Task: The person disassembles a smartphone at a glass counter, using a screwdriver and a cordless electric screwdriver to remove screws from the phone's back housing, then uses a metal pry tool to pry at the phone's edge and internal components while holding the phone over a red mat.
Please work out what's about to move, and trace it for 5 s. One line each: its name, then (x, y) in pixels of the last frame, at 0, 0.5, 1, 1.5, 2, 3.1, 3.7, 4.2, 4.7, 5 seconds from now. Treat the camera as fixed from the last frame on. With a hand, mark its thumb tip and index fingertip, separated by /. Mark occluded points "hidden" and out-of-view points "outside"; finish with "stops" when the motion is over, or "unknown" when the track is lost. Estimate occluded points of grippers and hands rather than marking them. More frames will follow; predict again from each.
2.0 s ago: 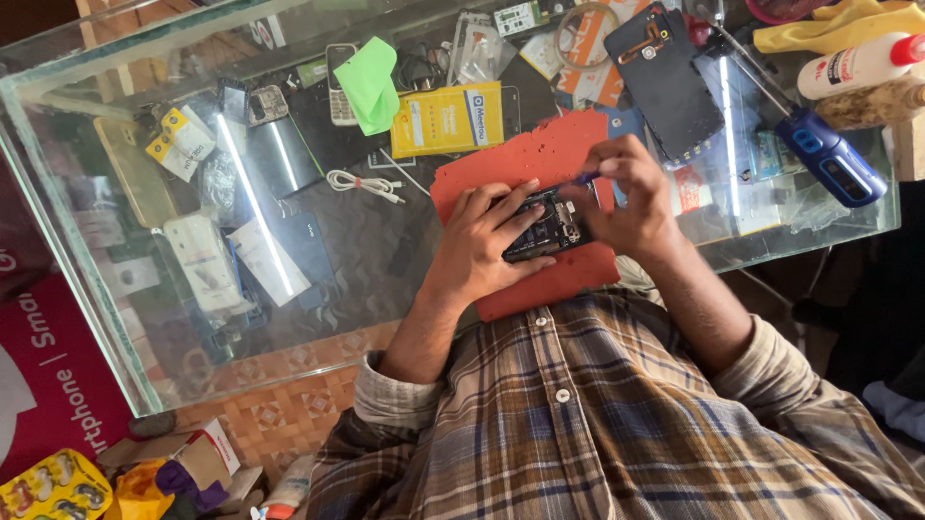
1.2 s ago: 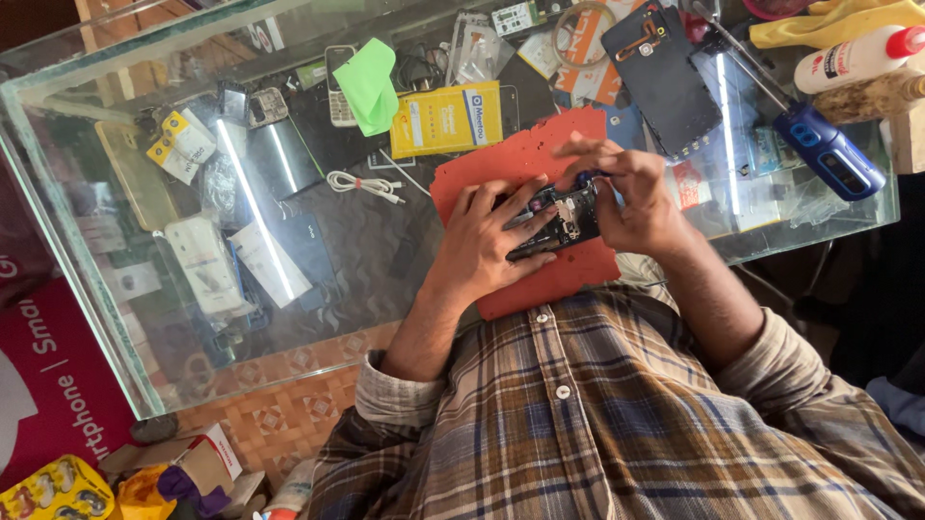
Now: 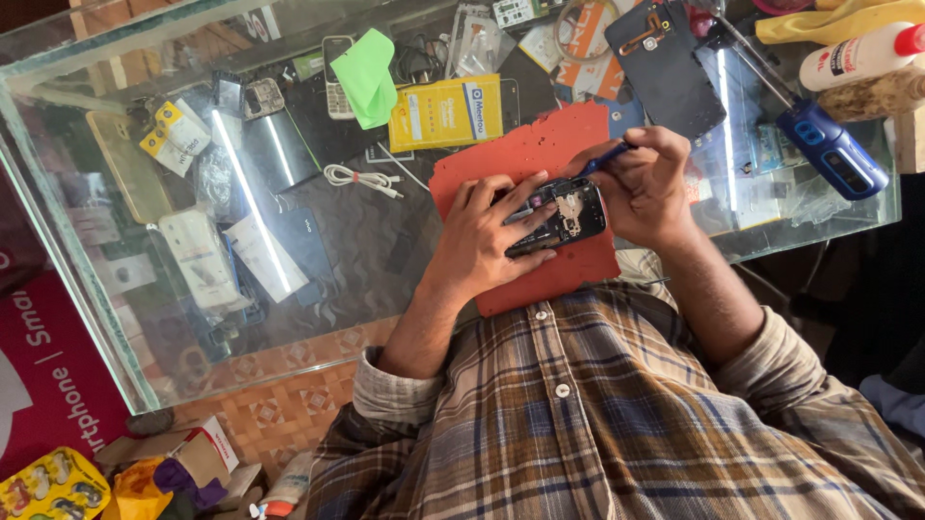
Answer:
opened smartphone: (536, 221) (534, 222) (535, 220) (535, 219) (525, 238) (532, 221) stops
small blue screwdriver: (604, 159) (575, 166) (553, 177) (642, 133) (597, 170) (705, 102) (646, 135) (578, 171) (556, 191) (576, 211)
left hand: (550, 256)/(549, 209) (552, 255)/(550, 207) (550, 258)/(543, 211) (550, 257)/(543, 212) (532, 275)/(532, 230) (542, 261)/(532, 221) (543, 262)/(532, 219) (542, 263)/(533, 219) (542, 262)/(531, 220) (543, 260)/(526, 208)
right hand: (589, 172)/(631, 131) (573, 178)/(593, 171) (572, 185)/(596, 177) (626, 142)/(641, 141) (588, 182)/(590, 163) (688, 107)/(693, 105) (637, 149)/(691, 109) (572, 187)/(612, 162) (555, 200)/(579, 191) (556, 205)/(563, 194)

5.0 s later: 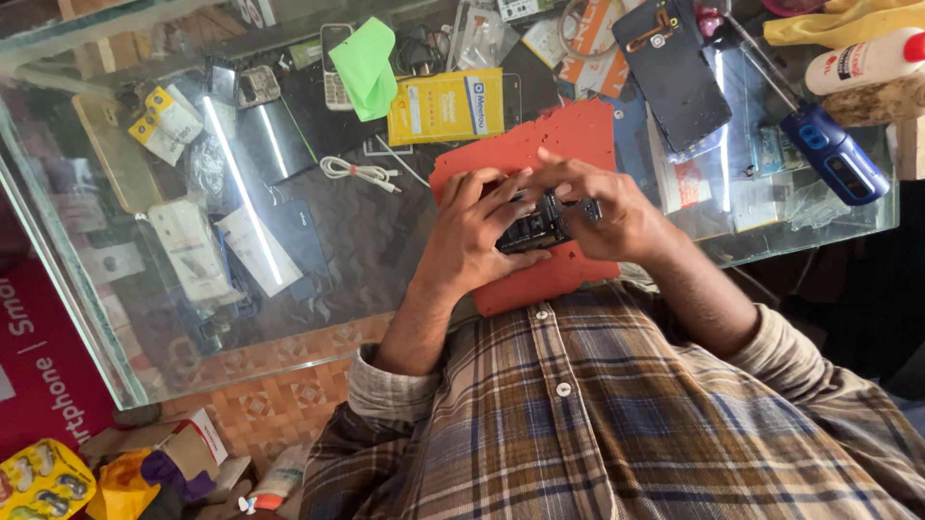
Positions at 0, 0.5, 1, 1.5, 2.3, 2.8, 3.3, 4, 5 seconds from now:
small blue screwdriver: (581, 207) (582, 171) (578, 158) (591, 204) (585, 218) (648, 115) (626, 160) (629, 145) (626, 143)
left hand: (545, 256)/(529, 202) (544, 258)/(529, 207) (544, 258)/(528, 208) (544, 257)/(531, 205) (541, 240)/(531, 194) (530, 205)/(531, 178) (541, 178)/(538, 173) (536, 183)/(533, 177) (538, 165)/(533, 165)
right hand: (560, 200)/(570, 189) (568, 173)/(602, 144) (552, 181)/(596, 140) (568, 204)/(566, 171) (572, 184)/(573, 176) (634, 138)/(629, 130) (604, 171)/(671, 139) (609, 158)/(681, 121) (607, 148)/(676, 109)

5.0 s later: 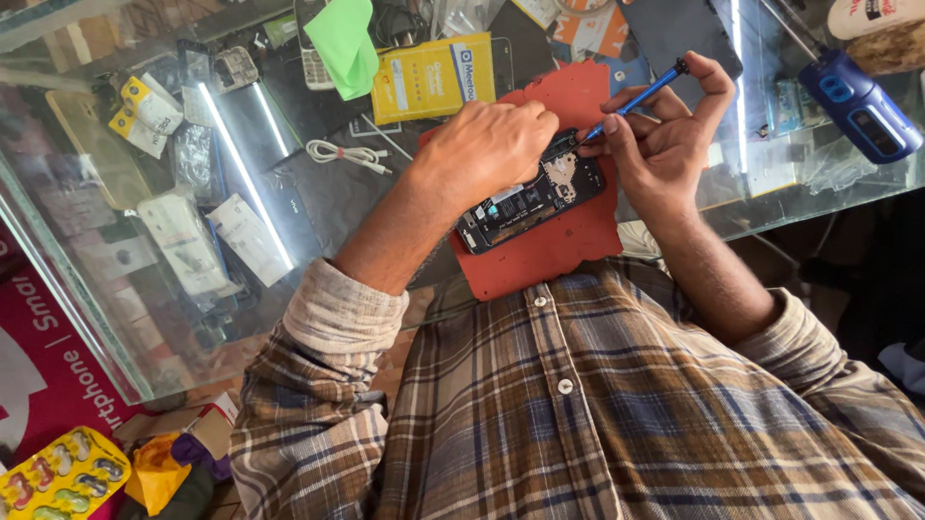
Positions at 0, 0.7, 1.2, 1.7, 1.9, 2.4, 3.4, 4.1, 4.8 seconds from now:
small blue screwdriver: (630, 105) (631, 106) (629, 106) (627, 110) (628, 107) (643, 108) (606, 119) (615, 116) (609, 111)
left hand: (534, 135)/(529, 135) (529, 135)/(525, 128) (532, 140)/(529, 145) (532, 144)/(528, 148) (531, 141)/(526, 138) (535, 154)/(512, 132) (563, 224)/(527, 149) stops
right hand: (610, 112)/(687, 62) (608, 116)/(683, 65) (608, 117)/(682, 67) (604, 118)/(680, 68) (603, 120)/(679, 69) (617, 121)/(697, 81) (589, 128)/(626, 102) (585, 131)/(632, 105) (591, 138)/(645, 93)

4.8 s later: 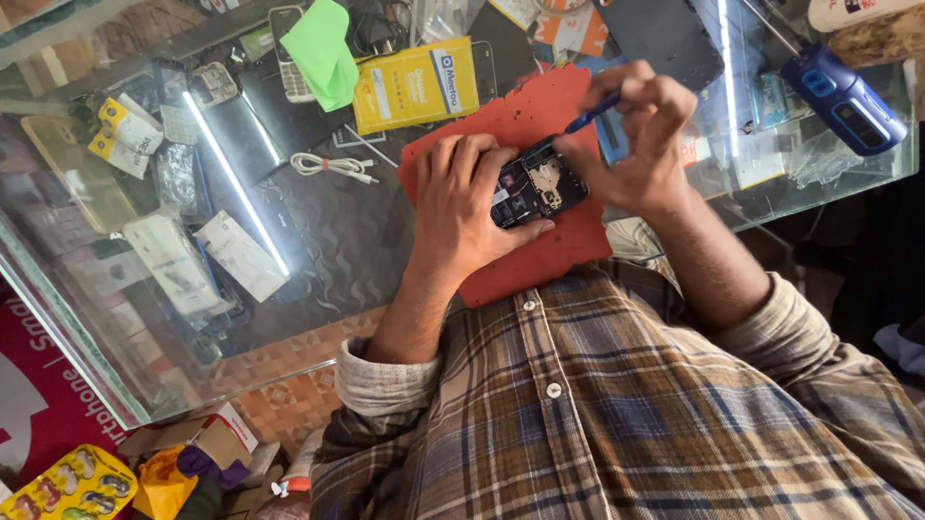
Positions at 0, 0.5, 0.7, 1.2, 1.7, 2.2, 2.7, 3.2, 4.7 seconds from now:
opened smartphone: (520, 192) (521, 193) (519, 196) (481, 152) (502, 163) (416, 138) (427, 183) (530, 273) (576, 308)
small blue screwdriver: (593, 113) (608, 112) (658, 84) (635, 166) (611, 176) (545, 208) (579, 174) (693, 49) (701, 169)
left hand: (547, 226)/(510, 156) (551, 230)/(508, 154) (534, 238)/(486, 167) (475, 190)/(465, 156) (516, 181)/(534, 134) (425, 173)/(408, 138) (406, 187)/(401, 141) (528, 267)/(495, 162) (548, 286)/(567, 220)
right hand: (577, 140)/(627, 95) (593, 122)/(647, 79) (627, 114)/(711, 48) (616, 129)/(558, 126) (597, 118)/(533, 124) (552, 209)/(532, 197) (582, 170)/(593, 151) (685, 71)/(687, 54) (676, 190)/(817, 97)

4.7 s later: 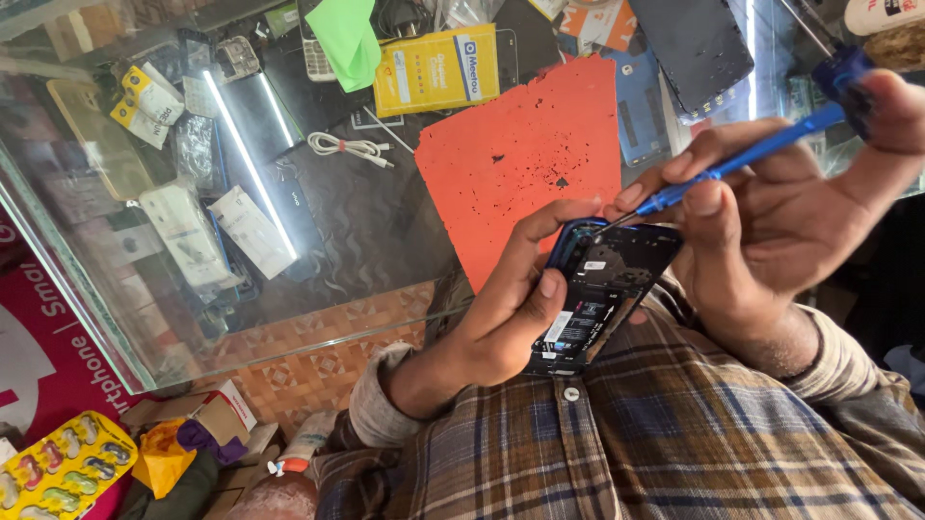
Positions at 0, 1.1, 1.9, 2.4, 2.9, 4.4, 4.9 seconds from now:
small blue screwdriver: (730, 165) (705, 143) (789, 207) (787, 257) (722, 267) (786, 134) (772, 100)
left hand: (565, 274)/(588, 210) (583, 282)/(587, 186) (586, 278)/(608, 200) (589, 276)/(612, 200) (594, 300)/(603, 190) (570, 311)/(606, 194) (574, 322)/(609, 206)
right hand: (704, 185)/(856, 96) (682, 166)/(814, 78) (755, 209)/(821, 161) (714, 304)/(709, 276) (640, 261)/(691, 215) (744, 162)/outside (756, 127)/(865, 22)

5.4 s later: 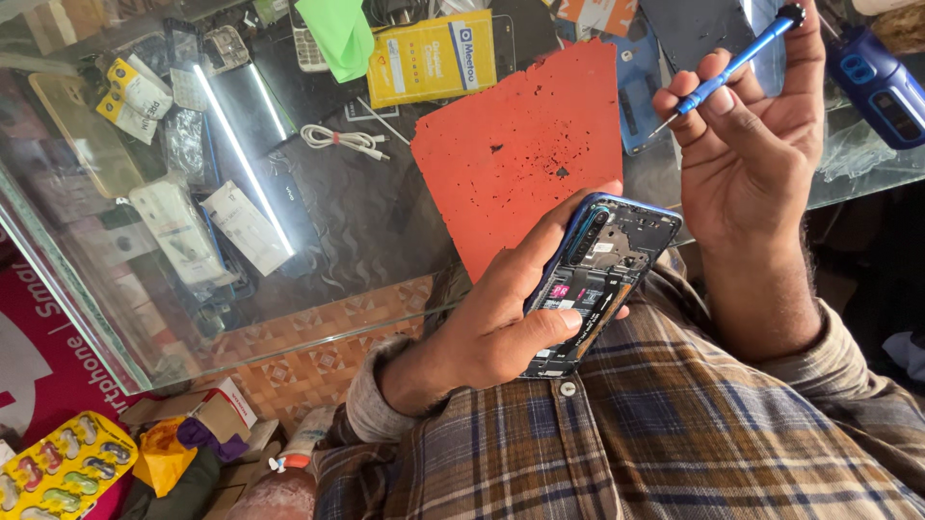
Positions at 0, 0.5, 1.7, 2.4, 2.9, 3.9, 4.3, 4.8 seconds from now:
small blue screwdriver: (726, 72) (717, 81) (719, 82) (723, 81) (731, 78) (761, 162) (769, 192) (755, 197)
right hand: (721, 91)/(793, 9) (713, 100)/(785, 10) (716, 99)/(788, 3) (718, 98)/(791, 6) (727, 98)/(800, 6) (732, 176)/outside (698, 175)/(815, 144) (688, 181)/(913, 213)

